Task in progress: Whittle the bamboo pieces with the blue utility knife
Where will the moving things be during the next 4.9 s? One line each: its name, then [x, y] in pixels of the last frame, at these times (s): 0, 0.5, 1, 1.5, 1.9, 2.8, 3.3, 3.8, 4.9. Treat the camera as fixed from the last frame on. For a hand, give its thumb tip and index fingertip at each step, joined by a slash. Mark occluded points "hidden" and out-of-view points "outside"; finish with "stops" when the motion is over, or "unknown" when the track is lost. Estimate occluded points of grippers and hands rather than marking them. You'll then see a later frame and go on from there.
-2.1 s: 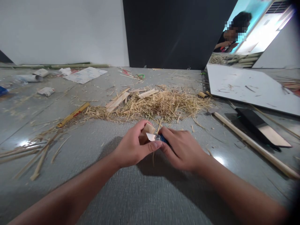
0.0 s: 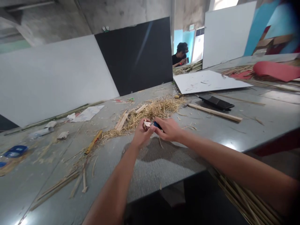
blue utility knife: [156, 125] [159, 128] [160, 129] [162, 126] [165, 126] [161, 130] [160, 130] [161, 131] [162, 128]
short bamboo piece: [145, 124] [150, 126] [151, 127] [149, 125] [150, 126] [150, 127] [151, 127] [150, 128] [149, 125]
left hand: [155, 125]/[151, 124] [160, 127]/[155, 128] [161, 127]/[154, 130] [161, 125]/[151, 128] [158, 123]/[150, 128] [162, 130]/[154, 129] [162, 129]/[156, 127] [162, 129]/[151, 132] [162, 126]/[150, 130]
right hand: [152, 129]/[155, 125] [155, 133]/[155, 129] [157, 133]/[156, 131] [158, 129]/[158, 126] [158, 127]/[159, 124] [157, 133]/[155, 129] [157, 132]/[156, 128] [158, 133]/[157, 130] [159, 128]/[159, 126]

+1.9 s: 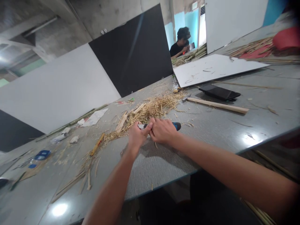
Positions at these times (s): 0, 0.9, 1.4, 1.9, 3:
blue utility knife: [157, 126] [154, 131] [153, 130] [154, 131] [155, 128]
left hand: [150, 125]/[143, 130] [152, 131]/[145, 131] [152, 130]/[147, 128] [153, 130]/[143, 133] [153, 127]/[142, 132]
right hand: [149, 128]/[152, 125] [149, 134]/[149, 130] [150, 134]/[150, 129] [150, 134]/[151, 131] [151, 129]/[152, 127]

